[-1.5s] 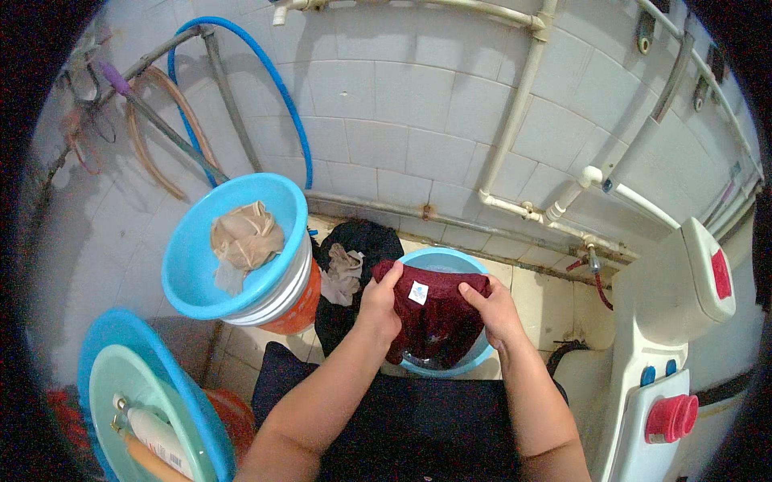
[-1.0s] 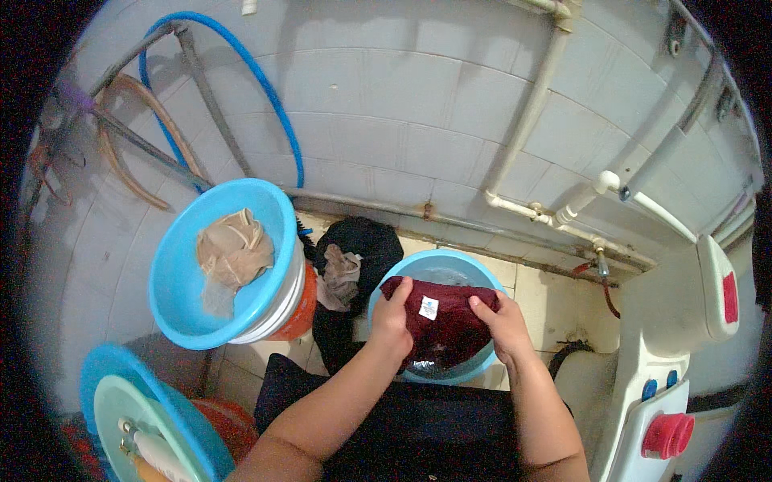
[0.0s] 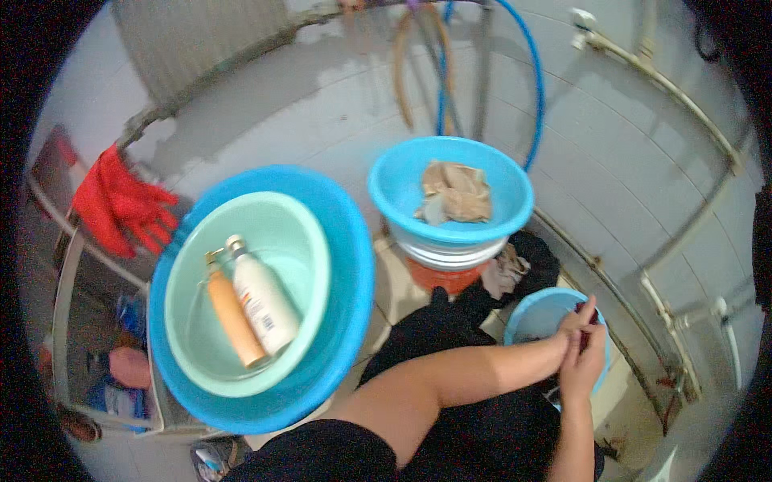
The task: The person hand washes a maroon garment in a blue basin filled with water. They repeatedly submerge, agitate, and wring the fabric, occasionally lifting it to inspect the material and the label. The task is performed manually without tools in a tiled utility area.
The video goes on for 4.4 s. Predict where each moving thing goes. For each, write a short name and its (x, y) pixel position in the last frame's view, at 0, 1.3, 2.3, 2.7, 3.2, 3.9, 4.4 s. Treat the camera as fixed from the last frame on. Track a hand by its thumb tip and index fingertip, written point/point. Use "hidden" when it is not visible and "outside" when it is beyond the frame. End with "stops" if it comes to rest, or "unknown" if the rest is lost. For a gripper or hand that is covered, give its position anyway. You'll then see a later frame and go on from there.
maroon garment with white label: (586, 328) (587, 316) (596, 331) (590, 354) (586, 347) (586, 353) (583, 362)
left hand: (593, 302)/(595, 324) (587, 307)/(597, 309) (598, 321)/(605, 320) (594, 304)/(595, 312) (589, 291)/(586, 288) (563, 289)/(567, 286) (580, 341)/(602, 317)
right hand: (578, 330)/(584, 332) (591, 318)/(607, 304) (595, 332)/(616, 314) (653, 338)/(631, 331) (634, 345)/(630, 339) (636, 347)/(637, 341) (621, 344)/(621, 337)

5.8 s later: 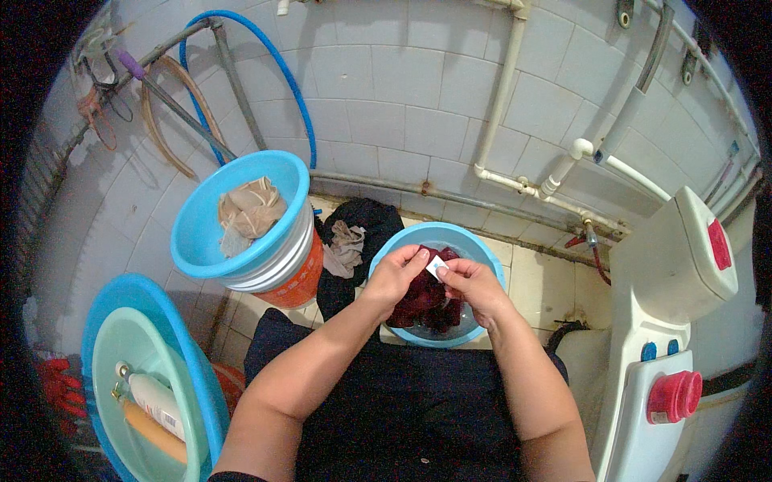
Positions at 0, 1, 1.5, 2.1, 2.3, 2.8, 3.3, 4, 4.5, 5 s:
maroon garment with white label: (426, 298) (417, 294) (418, 296) (418, 296) (421, 296) (414, 287) (447, 276) (454, 274) (433, 268) (462, 287)
left hand: (426, 252)/(435, 258) (419, 244)/(430, 252) (422, 247)/(433, 255) (423, 248)/(434, 256) (428, 250)/(434, 260) (405, 233)/(410, 239) (395, 254)/(392, 249) (407, 261)/(413, 230) (363, 206)/(377, 208) (450, 292)/(455, 263)
right hand: (439, 270)/(436, 271) (446, 264)/(441, 260) (445, 266)/(436, 267) (440, 268)/(432, 271) (446, 266)/(445, 260) (440, 279)/(431, 270) (509, 228)/(501, 221) (538, 222)/(530, 222) (494, 244)/(486, 246) (468, 246)/(463, 250)

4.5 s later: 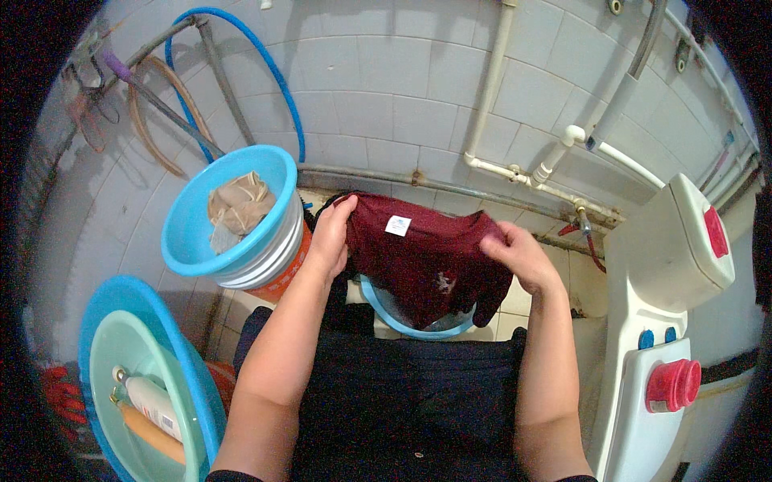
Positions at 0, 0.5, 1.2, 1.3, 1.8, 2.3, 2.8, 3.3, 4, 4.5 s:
maroon garment with white label: (425, 258) (455, 277) (425, 274) (423, 273) (419, 276) (413, 250) (413, 217) (462, 241) (408, 249) (429, 253)
left hand: (352, 197)/(367, 199) (443, 283)/(447, 252) (416, 242)/(426, 246) (416, 245)/(425, 248) (425, 253)/(429, 256) (396, 200)/(407, 195) (337, 158)/(367, 152) (393, 227)/(442, 235) (385, 213)/(416, 209) (416, 232)/(431, 231)
right hand: (486, 232)/(478, 235) (459, 235)/(455, 239) (454, 249)/(454, 244) (443, 255)/(445, 247) (443, 259)/(446, 253) (451, 284)/(461, 233) (487, 214)/(479, 207) (511, 234)/(484, 213) (426, 309)/(442, 223) (437, 225)/(447, 228)

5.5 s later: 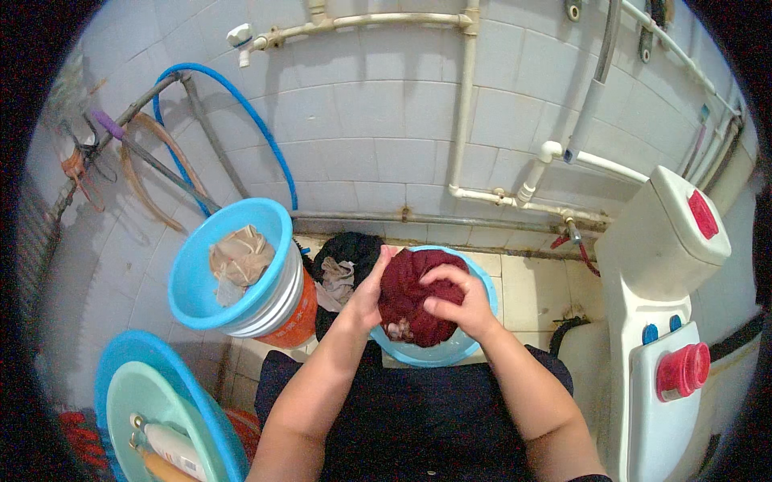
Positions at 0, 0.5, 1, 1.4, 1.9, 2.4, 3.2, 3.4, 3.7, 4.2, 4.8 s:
maroon garment with white label: (419, 295) (423, 287) (431, 293) (427, 281) (419, 273) (430, 263) (443, 268) (446, 280) (453, 278) (461, 282) (435, 283)
left hand: (383, 246)/(410, 248) (402, 250)/(405, 244) (426, 256)/(417, 252) (421, 251)/(423, 244) (396, 238)/(392, 224) (385, 234)/(419, 236) (419, 267)/(412, 262) (444, 285)/(443, 282) (454, 300)/(458, 298) (450, 305)/(465, 286) (447, 336)/(446, 330)
right hand: (425, 305)/(425, 283) (441, 271)/(447, 241) (431, 259)/(419, 264) (452, 241)/(441, 238) (469, 247)/(423, 258) (447, 278)/(457, 261) (478, 239)/(467, 238) (451, 245)/(436, 250) (446, 245)/(435, 247) (454, 243)/(439, 238) (429, 270)/(427, 262)

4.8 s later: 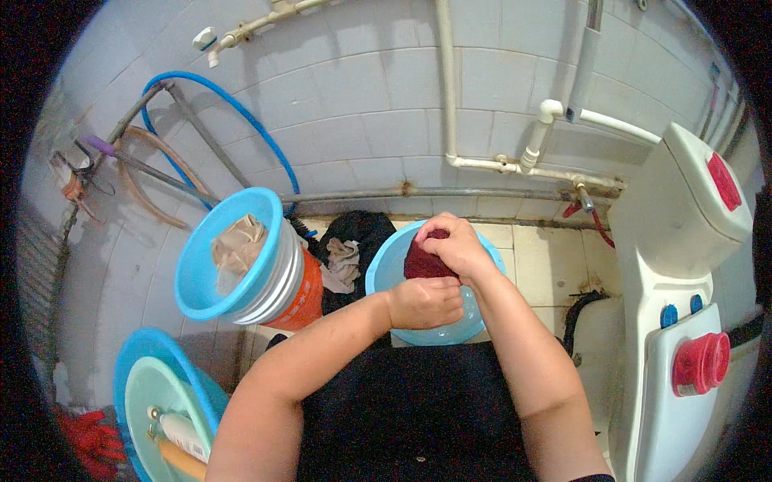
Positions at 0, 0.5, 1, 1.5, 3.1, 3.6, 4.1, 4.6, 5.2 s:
maroon garment with white label: (428, 260) (430, 242) (388, 240) (409, 248) (428, 289) (460, 283) (441, 262) (402, 264) (407, 268)
left hand: (445, 316)/(443, 309) (402, 250)/(396, 210) (340, 224)/(356, 216) (369, 232)/(371, 202) (395, 262)/(399, 241) (431, 291)/(440, 273) (378, 242)/(376, 234) (330, 216)/(335, 208) (339, 226)/(351, 220)
right hand: (421, 246)/(419, 238) (461, 211)/(462, 203) (442, 229)/(432, 227) (434, 242)/(433, 231) (469, 247)/(457, 233) (525, 212)/(510, 198) (512, 204)/(510, 183) (482, 230)/(471, 215) (481, 220)/(473, 215)

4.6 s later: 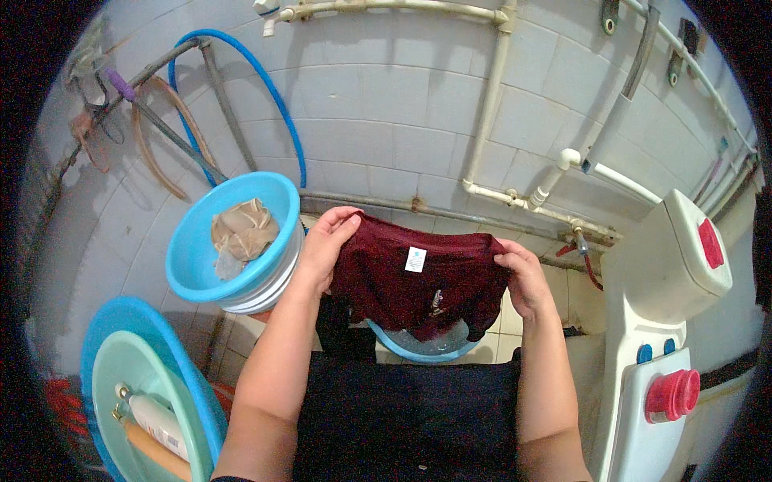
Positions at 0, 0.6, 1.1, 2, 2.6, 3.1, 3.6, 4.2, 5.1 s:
maroon garment with white label: (421, 277) (422, 282) (421, 280) (418, 291) (416, 293) (417, 292) (412, 290) (402, 294) (433, 286)
left hand: (357, 218)/(361, 211) (362, 230)/(374, 226) (362, 225)/(364, 220) (374, 228)/(371, 228) (382, 245)/(392, 244) (376, 238)/(372, 236) (370, 258)/(366, 235) (346, 235)/(354, 239) (384, 277)/(393, 235)
right hand: (499, 257)/(489, 241) (499, 247)/(490, 242) (496, 250)/(499, 241) (476, 254)/(475, 246) (477, 251)/(475, 250) (469, 260)/(470, 252) (476, 280)/(463, 258) (470, 297)/(458, 300) (514, 238)/(511, 243)

